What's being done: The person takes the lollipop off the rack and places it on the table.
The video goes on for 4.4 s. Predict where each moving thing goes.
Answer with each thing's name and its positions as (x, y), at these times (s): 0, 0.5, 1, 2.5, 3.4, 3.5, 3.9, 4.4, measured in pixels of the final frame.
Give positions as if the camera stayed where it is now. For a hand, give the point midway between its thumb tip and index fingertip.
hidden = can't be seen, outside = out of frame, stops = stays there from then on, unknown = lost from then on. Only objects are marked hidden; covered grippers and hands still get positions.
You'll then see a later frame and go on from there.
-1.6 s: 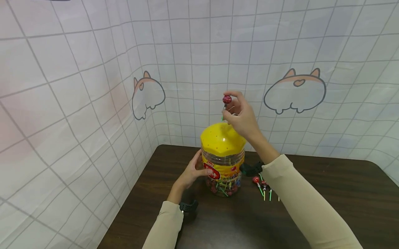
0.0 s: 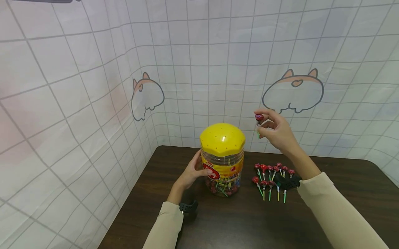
red-wrapped lollipop with green stick: (259, 120) (270, 133) (284, 152) (294, 181) (293, 184) stops
right hand: (253, 120) (263, 133) (277, 151) (287, 179) stops

